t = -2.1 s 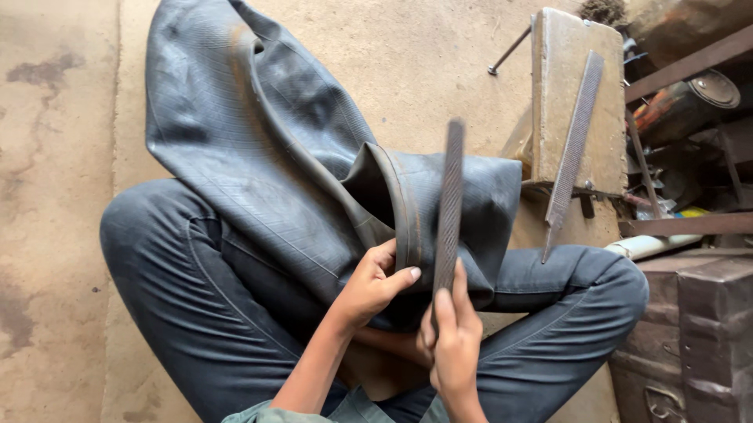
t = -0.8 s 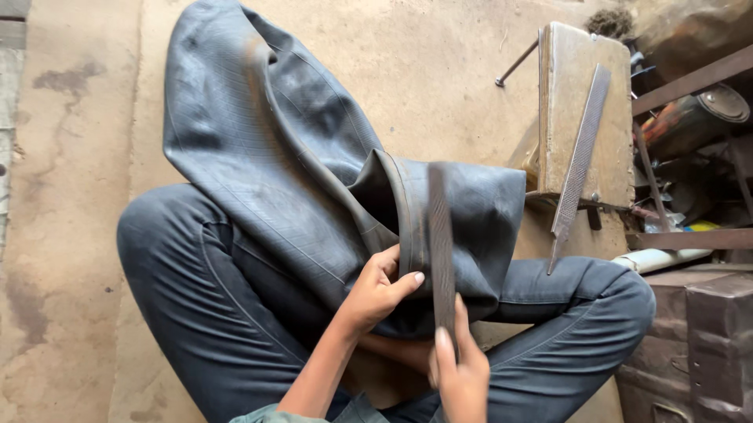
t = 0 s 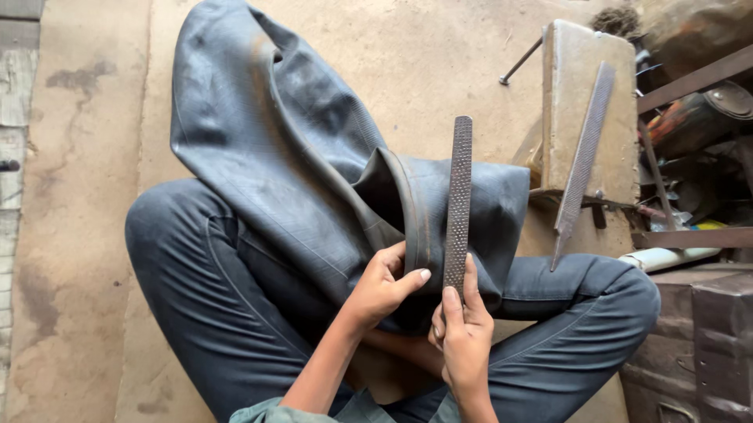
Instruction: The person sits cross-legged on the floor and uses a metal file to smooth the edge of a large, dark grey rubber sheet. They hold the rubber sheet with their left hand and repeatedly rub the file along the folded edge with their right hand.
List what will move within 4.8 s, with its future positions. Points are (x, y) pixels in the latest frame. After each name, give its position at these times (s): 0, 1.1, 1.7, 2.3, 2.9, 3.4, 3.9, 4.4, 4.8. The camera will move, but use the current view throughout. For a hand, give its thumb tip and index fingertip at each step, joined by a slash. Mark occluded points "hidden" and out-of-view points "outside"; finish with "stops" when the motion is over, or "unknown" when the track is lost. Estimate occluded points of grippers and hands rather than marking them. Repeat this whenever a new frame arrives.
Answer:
dark brown metal file: (458, 214) (453, 314) (449, 326) (467, 267) (470, 233) (454, 212) (448, 293) (478, 279) (456, 204)
right hand: (447, 302)/(464, 267) (466, 388)/(477, 353) (465, 393)/(474, 352) (469, 357)/(478, 313) (461, 317)/(473, 275) (452, 298)/(463, 256) (454, 373)/(462, 340) (479, 361)/(489, 318) (455, 294)/(468, 254)

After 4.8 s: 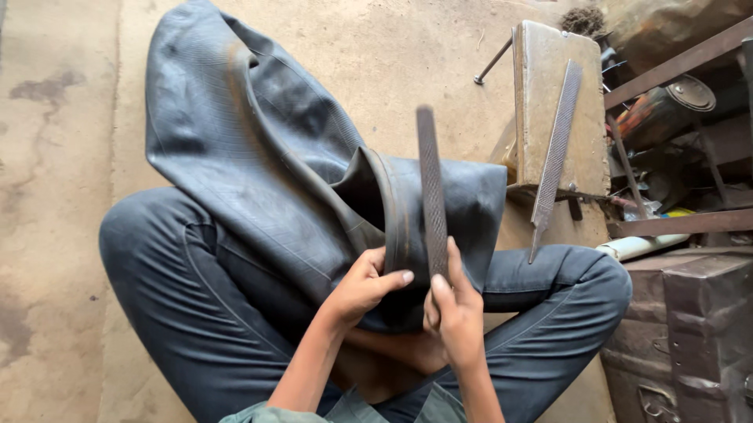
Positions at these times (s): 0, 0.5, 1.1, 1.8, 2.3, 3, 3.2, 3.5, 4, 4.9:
dark brown metal file: (433, 203) (435, 281) (438, 299) (430, 283) (444, 261) (437, 282) (429, 281) (426, 204) (426, 266) (427, 212)
right hand: (437, 292)/(448, 252) (447, 355)/(452, 312) (453, 362)/(462, 325) (438, 365)/(449, 325) (454, 350)/(464, 310) (439, 359)/(452, 320) (429, 355)/(443, 316) (429, 295)/(441, 257) (428, 345)/(441, 309) (432, 298)/(444, 261)

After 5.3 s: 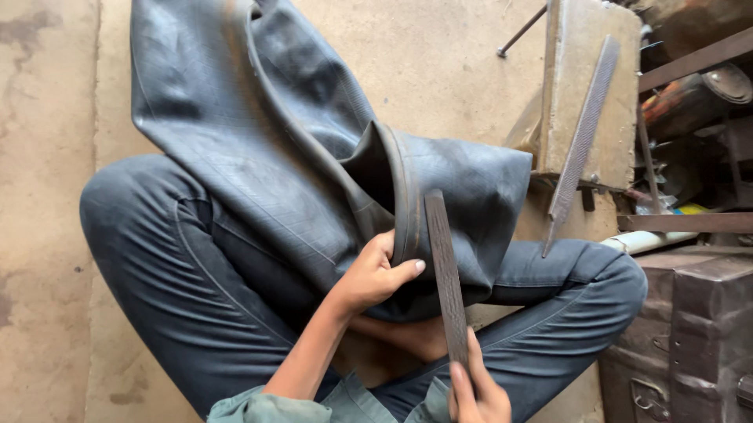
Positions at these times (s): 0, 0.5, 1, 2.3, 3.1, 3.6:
dark brown metal file: (448, 288) (440, 282) (454, 195) (448, 200) (431, 194) (434, 240)
right hand: (454, 363)/(467, 326) (444, 361)/(456, 323) (453, 288)/(462, 252) (453, 299)/(462, 263) (439, 282)/(448, 242) (442, 319)/(452, 279)

